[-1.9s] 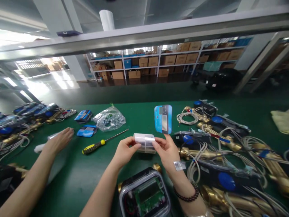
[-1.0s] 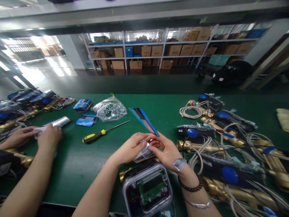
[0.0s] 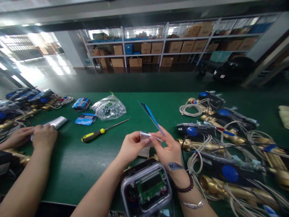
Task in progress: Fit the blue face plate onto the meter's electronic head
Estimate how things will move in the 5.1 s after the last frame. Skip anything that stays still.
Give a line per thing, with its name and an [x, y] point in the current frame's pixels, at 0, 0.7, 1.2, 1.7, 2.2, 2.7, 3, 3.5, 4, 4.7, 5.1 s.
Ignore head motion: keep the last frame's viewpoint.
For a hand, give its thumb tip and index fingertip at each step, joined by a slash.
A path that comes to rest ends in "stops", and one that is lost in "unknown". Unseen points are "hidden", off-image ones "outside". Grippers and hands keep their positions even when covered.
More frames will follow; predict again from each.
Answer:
blue face plate: [151, 118] [164, 109] [162, 154] outside outside outside outside outside outside [174, 183] [153, 191]
white roll of labels: [145, 142] [139, 139] [134, 135] stops
brass meter with black head and cables: [146, 189] [146, 189] [146, 189] [146, 189] [146, 189] [146, 189] [146, 189] [146, 189] [146, 189] [140, 193] [145, 188]
left hand: [153, 140]/[148, 140] [137, 129]/[136, 137] [125, 154]/[122, 143] outside outside/[136, 187] outside/[140, 187] outside/[139, 192] outside/[142, 191] [150, 213]/outside [134, 213]/[124, 192] [144, 214]/[121, 176]
right hand: [152, 137]/[152, 127] [155, 139]/[155, 139] [174, 198]/[172, 202] [213, 207]/[223, 200] outside/[213, 164] outside/[211, 180] unknown

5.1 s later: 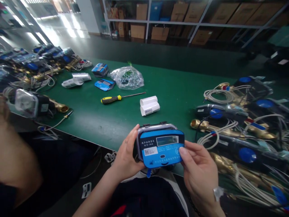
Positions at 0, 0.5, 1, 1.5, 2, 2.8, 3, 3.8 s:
blue face plate: [162, 148] [162, 148] [160, 146] [157, 145] [158, 143] [156, 141] stops
left hand: [150, 161]/[137, 129] [150, 162]/[139, 131] [141, 155]/[143, 133] [143, 153]/[142, 130] [148, 157]/[143, 129] [151, 144]/[133, 124] [150, 133]/[140, 124] [155, 160]/[134, 125]
right hand: [181, 149]/[183, 145] [177, 148]/[182, 145] [176, 148]/[180, 140] [175, 147]/[175, 140] [177, 144]/[172, 129] [163, 147]/[168, 123] [160, 134]/[165, 122] [177, 129]/[165, 122]

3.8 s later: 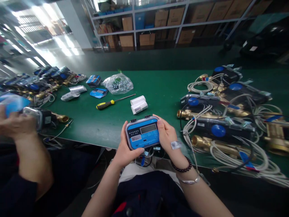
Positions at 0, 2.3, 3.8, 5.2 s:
white roll of labels: [139, 104] [138, 104] [142, 107] [140, 112]
brass meter with black head and cables: [143, 135] [91, 116] stops
brass meter with black head and cables: [222, 136] [203, 151] [146, 129] [146, 129]
left hand: [144, 149]/[126, 123] [133, 109]/[131, 106] [141, 108]/[143, 107] [138, 105]/[139, 111]
right hand: [158, 119]/[151, 117] [211, 159]/[222, 151] [143, 111]/[142, 107] [141, 109]/[139, 108]

